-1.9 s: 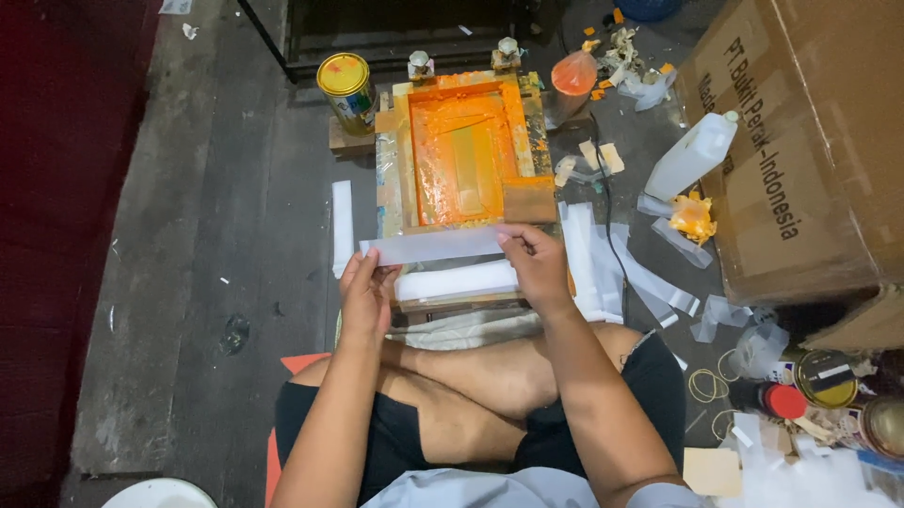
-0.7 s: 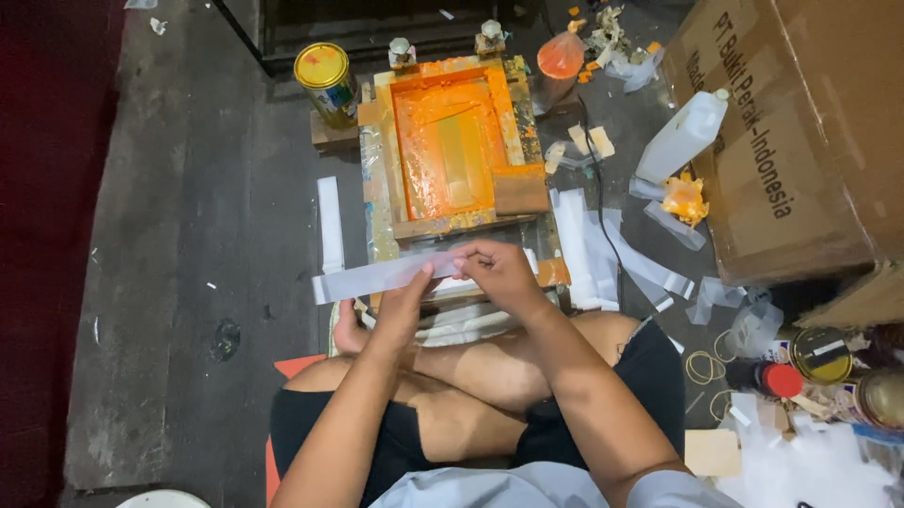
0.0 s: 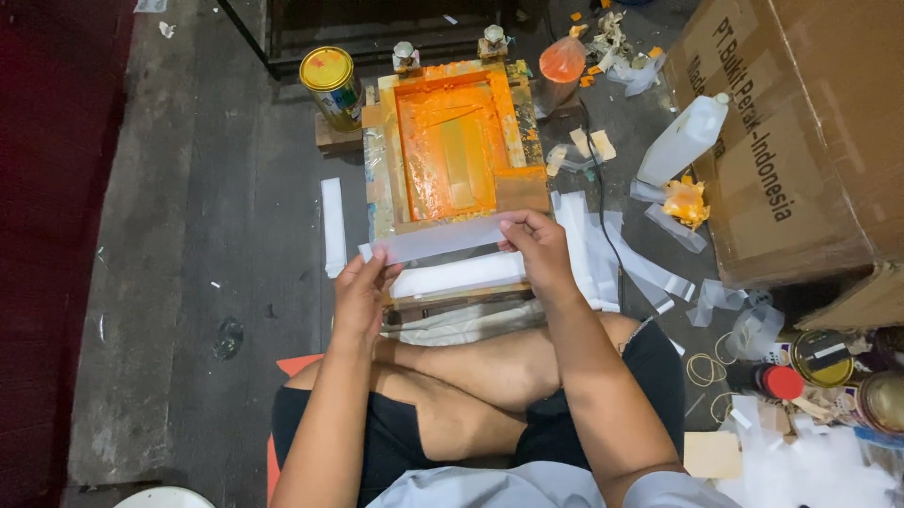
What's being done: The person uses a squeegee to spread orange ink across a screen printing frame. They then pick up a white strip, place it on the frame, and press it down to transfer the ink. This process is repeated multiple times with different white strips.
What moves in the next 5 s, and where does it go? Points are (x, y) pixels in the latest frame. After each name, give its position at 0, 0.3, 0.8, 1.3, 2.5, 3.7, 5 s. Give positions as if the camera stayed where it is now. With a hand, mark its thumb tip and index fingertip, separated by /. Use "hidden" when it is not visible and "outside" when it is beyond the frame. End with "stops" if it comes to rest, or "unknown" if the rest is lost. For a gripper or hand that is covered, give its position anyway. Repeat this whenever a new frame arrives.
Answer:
translucent white strip: (439, 238) (445, 241) (483, 272) (488, 273) (435, 240) (411, 243) (433, 239)
left hand: (380, 252)/(386, 252) (386, 254)/(390, 255) (422, 267)/(421, 267) (430, 273)/(428, 274) (375, 254)/(383, 253) (372, 249)/(382, 253) (371, 257)/(367, 250)
right hand: (504, 223)/(500, 215) (493, 226)/(488, 227) (428, 271)/(421, 258) (433, 275)/(422, 263) (510, 219)/(506, 209) (483, 245)/(481, 231) (508, 233)/(506, 222)

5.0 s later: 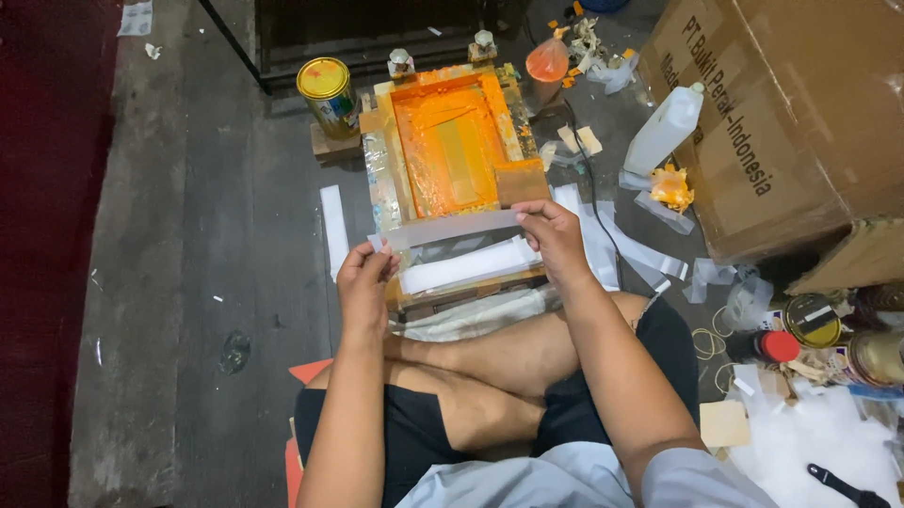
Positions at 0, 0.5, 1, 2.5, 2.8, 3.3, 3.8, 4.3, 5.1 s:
translucent white strip: (448, 227) (450, 228) (447, 231) (455, 246) (461, 263) (462, 251) (503, 263) (492, 261) (473, 264)
left hand: (388, 249)/(383, 244) (379, 252)/(384, 244) (392, 249)/(377, 236) (388, 260)/(387, 250) (399, 263)/(401, 257) (394, 260)/(395, 256) (448, 279)/(442, 272) (428, 278)/(423, 267) (414, 274)/(410, 264)
right hand: (520, 216)/(516, 206) (521, 210)/(514, 209) (505, 226)/(511, 199) (510, 227)/(510, 221) (491, 244)/(476, 235) (485, 257)/(472, 255) (448, 282)/(456, 273) (489, 251)/(494, 248) (536, 228)/(531, 217)

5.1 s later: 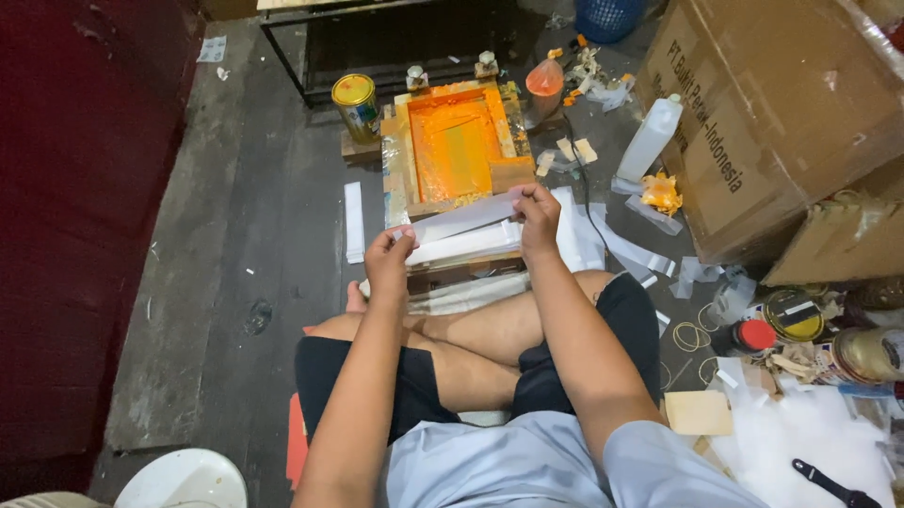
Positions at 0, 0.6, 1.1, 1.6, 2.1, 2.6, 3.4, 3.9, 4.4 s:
translucent white strip: (458, 220) (460, 219) (371, 204) (365, 208) (367, 220) (359, 229) (345, 208) (343, 220) (343, 220)
left hand: (411, 233)/(409, 226) (404, 248)/(405, 239) (352, 253)/(353, 242) (354, 253)/(354, 240) (350, 244)/(345, 233) (353, 237)/(349, 231) (369, 208)/(342, 194) (423, 259)/(419, 237) (433, 263)/(428, 242)
right hand: (516, 199)/(513, 190) (499, 199)/(497, 189) (358, 172)/(351, 164) (342, 164)/(331, 168) (350, 179)/(340, 184) (337, 196)/(331, 185) (468, 205)/(466, 193) (503, 243)/(494, 218) (507, 244)/(501, 226)

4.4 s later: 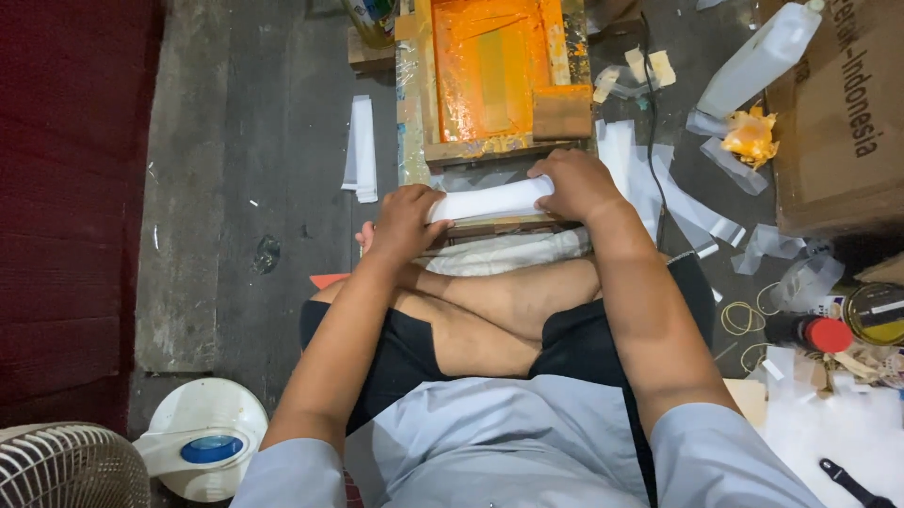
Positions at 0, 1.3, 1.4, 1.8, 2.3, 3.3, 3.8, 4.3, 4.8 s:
translucent white strip: (490, 199) (489, 186) (488, 184) (490, 158) (458, 181) (496, 140) (533, 164) (525, 153) (479, 143)
left hand: (447, 221)/(444, 194) (444, 208)/(440, 184) (441, 203)/(436, 180) (413, 157)/(422, 153) (488, 193)/(481, 164) (433, 153)/(436, 148) (469, 175)/(466, 167) (457, 169)/(454, 161) (419, 156)/(421, 149)
right hand: (538, 205)/(534, 179) (542, 190)/(538, 160) (542, 189)/(538, 153) (547, 165)/(551, 141) (488, 184)/(491, 161) (553, 134)/(565, 101) (470, 181)/(475, 169) (504, 160)/(506, 168) (541, 135)/(543, 140)

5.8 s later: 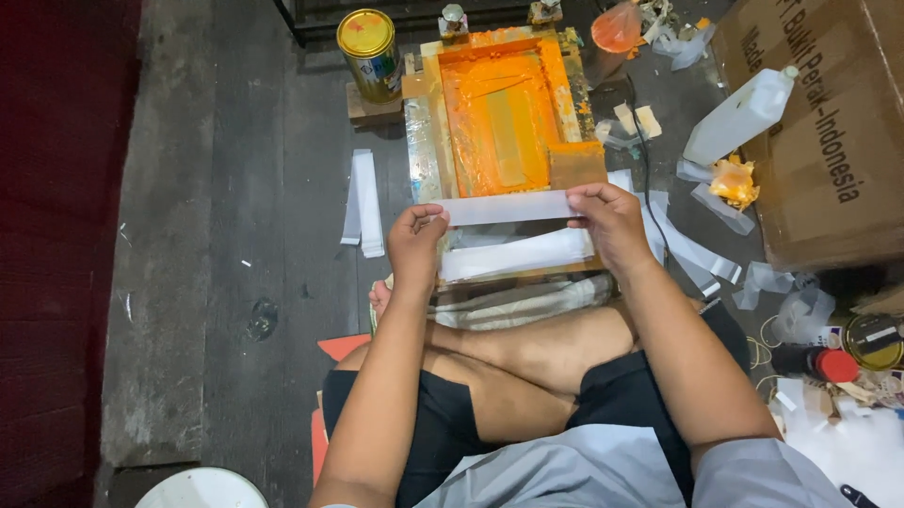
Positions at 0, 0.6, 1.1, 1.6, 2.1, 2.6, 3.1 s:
translucent white strip: (507, 207) (499, 205) (491, 244) (480, 224) (480, 208) (480, 207) (525, 235)
left hand: (444, 215)/(441, 209) (451, 216)/(444, 199) (522, 240)/(523, 216) (485, 218)/(492, 197) (417, 204)/(423, 184) (430, 209)/(439, 183) (477, 225)/(487, 201)
right hand: (573, 197)/(571, 191) (560, 208)/(568, 190) (522, 244)/(524, 228) (532, 229)/(537, 214) (565, 206)/(571, 193) (542, 245)/(529, 261) (521, 253)/(518, 195)

